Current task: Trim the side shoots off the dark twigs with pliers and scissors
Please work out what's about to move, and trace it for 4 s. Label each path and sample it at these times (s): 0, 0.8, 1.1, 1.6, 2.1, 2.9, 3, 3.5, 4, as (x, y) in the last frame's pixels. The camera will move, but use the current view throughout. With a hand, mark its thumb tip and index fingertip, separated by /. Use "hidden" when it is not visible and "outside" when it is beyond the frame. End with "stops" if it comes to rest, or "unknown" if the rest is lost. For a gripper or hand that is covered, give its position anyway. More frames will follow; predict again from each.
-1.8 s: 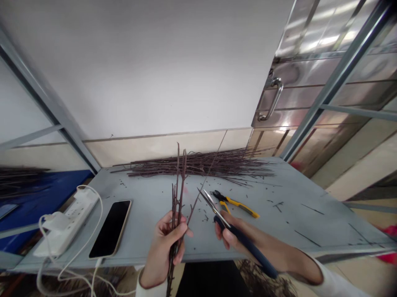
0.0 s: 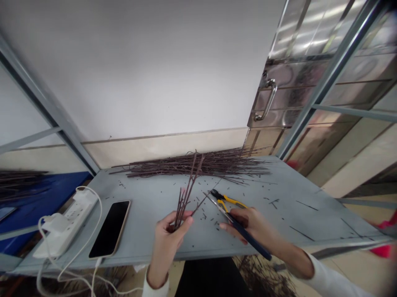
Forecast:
small bunch of dark twigs: (184, 206) (184, 212) (185, 215) (194, 219) (184, 208) (178, 207) (177, 207) stops
dark-handled scissors: (236, 224) (231, 218) (232, 222) (237, 226) (242, 225) (281, 207) stops
left hand: (194, 217)/(191, 215) (195, 220)/(195, 223) (195, 222)/(195, 225) (204, 225)/(202, 228) (194, 214)/(190, 214) (190, 211)/(190, 207) (190, 212)/(191, 208) (188, 214)/(190, 210) (186, 212)/(188, 208)
right hand: (220, 224)/(241, 230) (217, 225)/(230, 215) (221, 229)/(236, 223) (221, 228)/(232, 228) (230, 229)/(245, 230) (246, 209)/(248, 200) (232, 218)/(233, 201) (232, 200)/(233, 209) unknown

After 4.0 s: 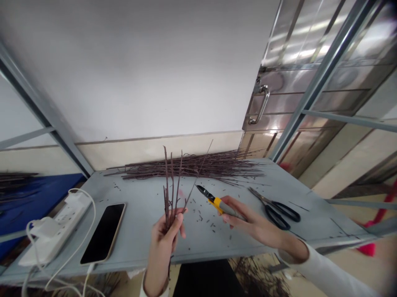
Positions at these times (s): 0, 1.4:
small bunch of dark twigs: (172, 210) (185, 207)
left hand: (183, 213)/(185, 210) (197, 211)/(196, 214)

